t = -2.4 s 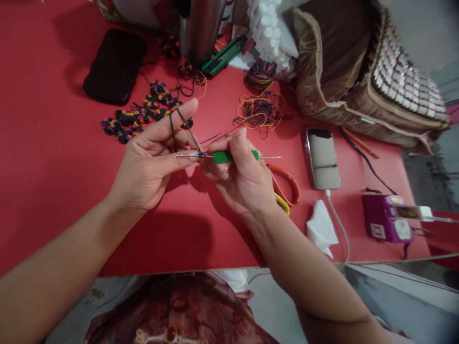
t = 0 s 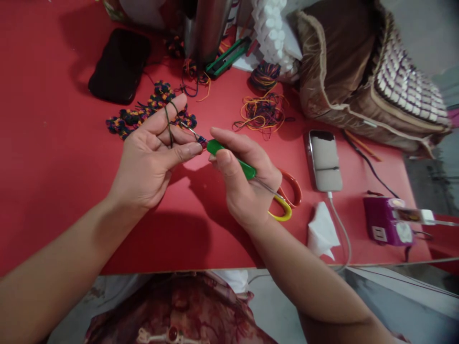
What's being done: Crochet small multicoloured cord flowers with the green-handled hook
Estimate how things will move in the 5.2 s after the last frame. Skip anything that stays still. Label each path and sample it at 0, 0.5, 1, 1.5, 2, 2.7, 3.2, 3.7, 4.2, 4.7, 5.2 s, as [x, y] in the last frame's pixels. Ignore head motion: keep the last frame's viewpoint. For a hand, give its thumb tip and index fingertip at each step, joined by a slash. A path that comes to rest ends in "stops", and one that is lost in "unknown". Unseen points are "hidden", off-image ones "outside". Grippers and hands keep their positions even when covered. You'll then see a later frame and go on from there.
green-handled crochet hook: [231, 160] [236, 153] [243, 152] [251, 152] [257, 154] [259, 154] [258, 154] [237, 146] [237, 150] [238, 161] [239, 157]
small multicoloured crochet flower with working cord: [202, 142] [195, 138] [191, 135] [191, 141] [190, 150] [190, 157] [192, 159] [204, 141] [199, 140] [202, 148] [205, 143]
left hand: [208, 143]/[190, 103] [203, 139]/[185, 98] [199, 136]/[184, 99] [202, 141]/[189, 99] [198, 151]/[197, 111] [194, 164]/[204, 125] [198, 167]/[207, 128] [211, 145]/[191, 101] [204, 140]/[187, 101] [211, 149]/[198, 111] [213, 150]/[199, 108]
right hand: [216, 151]/[207, 132] [224, 140]/[216, 134] [231, 137]/[222, 133] [238, 134]/[227, 136] [246, 135]/[231, 143] [249, 131]/[234, 145] [253, 130]/[237, 144] [246, 119]/[219, 133] [233, 127]/[215, 136] [220, 151]/[209, 141] [217, 144]/[211, 136]

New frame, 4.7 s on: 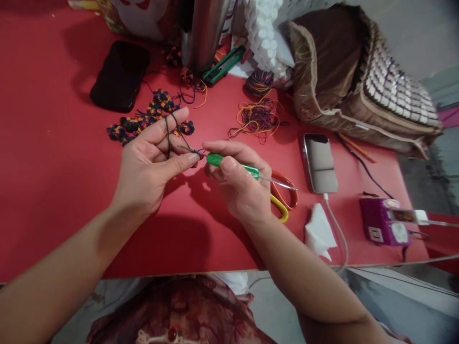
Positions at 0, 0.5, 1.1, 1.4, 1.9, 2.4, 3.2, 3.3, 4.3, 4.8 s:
green-handled crochet hook: [233, 166] [234, 163] [238, 156] [238, 157] [233, 165] [233, 165] [224, 170] [223, 171] [233, 158] [251, 160]
small multicoloured crochet flower with working cord: [199, 155] [201, 150] [202, 152] [204, 147] [201, 150] [201, 147] [194, 152] [193, 153] [204, 165] [210, 180]
left hand: [207, 155]/[194, 120] [208, 156]/[194, 118] [183, 132]/[174, 103] [205, 150]/[191, 107] [205, 156]/[184, 99] [208, 152]/[174, 82] [201, 153]/[186, 106] [202, 156]/[188, 106] [208, 169]/[203, 107] [216, 182]/[226, 116]
right hand: [215, 158]/[205, 148] [213, 150]/[207, 143] [224, 138]/[213, 143] [219, 144]/[211, 140] [210, 156]/[205, 143] [213, 156]/[207, 140] [204, 163]/[195, 150] [201, 163]/[192, 153] [244, 119]/[215, 161] [251, 122]/[227, 169]

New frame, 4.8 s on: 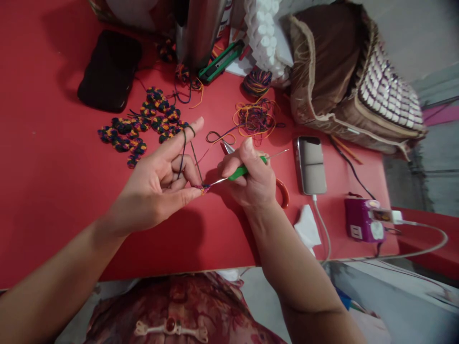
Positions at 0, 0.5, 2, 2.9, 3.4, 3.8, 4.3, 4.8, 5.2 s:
green-handled crochet hook: [246, 168] [250, 168] [217, 218] [247, 179] [247, 172] [238, 175] [228, 167] [231, 178] [220, 167]
small multicoloured crochet flower with working cord: [205, 188] [202, 182] [190, 161] [194, 179] [196, 185] [204, 186] [202, 164] [199, 175] [198, 162]
left hand: [212, 191]/[222, 126] [203, 185]/[213, 124] [201, 164]/[189, 99] [198, 180]/[216, 127] [197, 186]/[214, 125] [209, 185]/[216, 129] [203, 164]/[194, 122] [209, 172]/[194, 124] [199, 163]/[187, 123]
right hand: [247, 132]/[223, 175] [248, 130]/[222, 174] [180, 195]/[184, 180] [228, 145]/[210, 174] [237, 133]/[215, 177] [244, 135]/[212, 182] [236, 126]/[209, 159] [236, 133]/[209, 175] [222, 129]/[201, 158]

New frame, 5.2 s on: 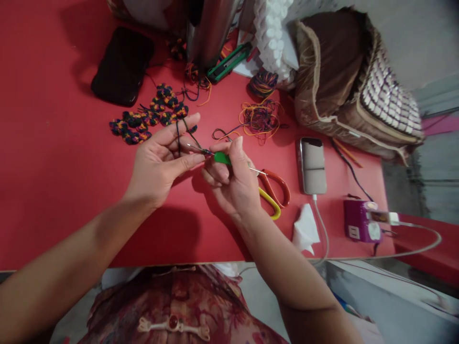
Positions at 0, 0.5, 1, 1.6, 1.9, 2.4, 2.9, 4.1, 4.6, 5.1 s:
green-handled crochet hook: [228, 160] [226, 158] [225, 162] [226, 168] [231, 166] [239, 162] [244, 162] [255, 164] [242, 163] [228, 156]
small multicoloured crochet flower with working cord: [207, 155] [207, 153] [200, 151] [201, 150] [198, 148] [197, 146] [195, 147] [197, 165] [203, 165] [198, 145]
left hand: [206, 156]/[197, 117] [210, 157]/[199, 124] [204, 150]/[193, 116] [204, 153]/[194, 120] [202, 151]/[189, 114] [199, 148]/[189, 113] [199, 146]/[188, 110] [205, 167]/[209, 131] [211, 165]/[209, 129] [205, 148]/[189, 113]
right hand: [232, 123]/[209, 151] [226, 136]/[212, 144] [216, 142]/[204, 144] [218, 155]/[207, 144] [223, 153]/[211, 144] [230, 147]/[218, 145] [234, 148]/[223, 144] [242, 151]/[230, 154] [240, 146]/[223, 157] [226, 138]/[210, 141]

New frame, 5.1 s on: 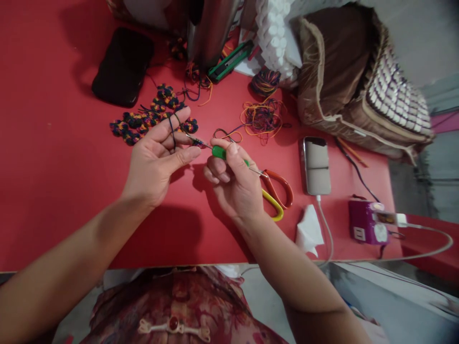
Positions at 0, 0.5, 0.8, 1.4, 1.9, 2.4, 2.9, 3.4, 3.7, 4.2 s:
green-handled crochet hook: [229, 157] [229, 156] [232, 156] [224, 168] [227, 155] [225, 154] [224, 155] [232, 164] [240, 165] [253, 164]
small multicoloured crochet flower with working cord: [199, 145] [199, 147] [201, 145] [204, 152] [203, 149] [203, 148] [203, 151] [208, 171] [210, 178] [210, 181]
left hand: [206, 149]/[190, 114] [206, 150]/[191, 113] [208, 152]/[194, 118] [213, 156]/[203, 126] [206, 154]/[200, 125] [206, 156]/[197, 121] [207, 159]/[197, 123] [212, 174]/[213, 124] [216, 185]/[223, 138] [219, 185]/[226, 147]
right hand: [228, 138]/[211, 142] [228, 137]/[212, 141] [228, 139]/[215, 141] [210, 157]/[204, 147] [232, 135]/[210, 139] [225, 134]/[209, 139] [230, 130]/[209, 143] [238, 119]/[216, 158] [241, 120]/[224, 164] [254, 117]/[230, 164]

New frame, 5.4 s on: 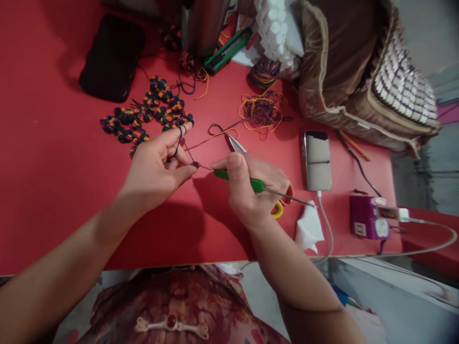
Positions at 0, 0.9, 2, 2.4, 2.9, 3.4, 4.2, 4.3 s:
green-handled crochet hook: [240, 180] [217, 200] [250, 166] [252, 159] [240, 161] [225, 157] [223, 154] [221, 153]
small multicoloured crochet flower with working cord: [196, 165] [196, 154] [199, 175] [206, 179] [210, 164] [199, 154] [199, 148] [196, 147]
left hand: [202, 169]/[200, 133] [206, 158]/[206, 111] [201, 174]/[238, 145] [208, 181]/[230, 161] [213, 164]/[206, 122] [201, 152]/[192, 107] [201, 154]/[189, 109] [199, 151]/[185, 108]
right hand: [228, 152]/[202, 172] [185, 180]/[190, 166] [232, 131]/[213, 163] [245, 111]/[227, 163] [261, 115]/[216, 160] [227, 122]/[219, 156] [221, 126]/[206, 139] [215, 133]/[205, 141]

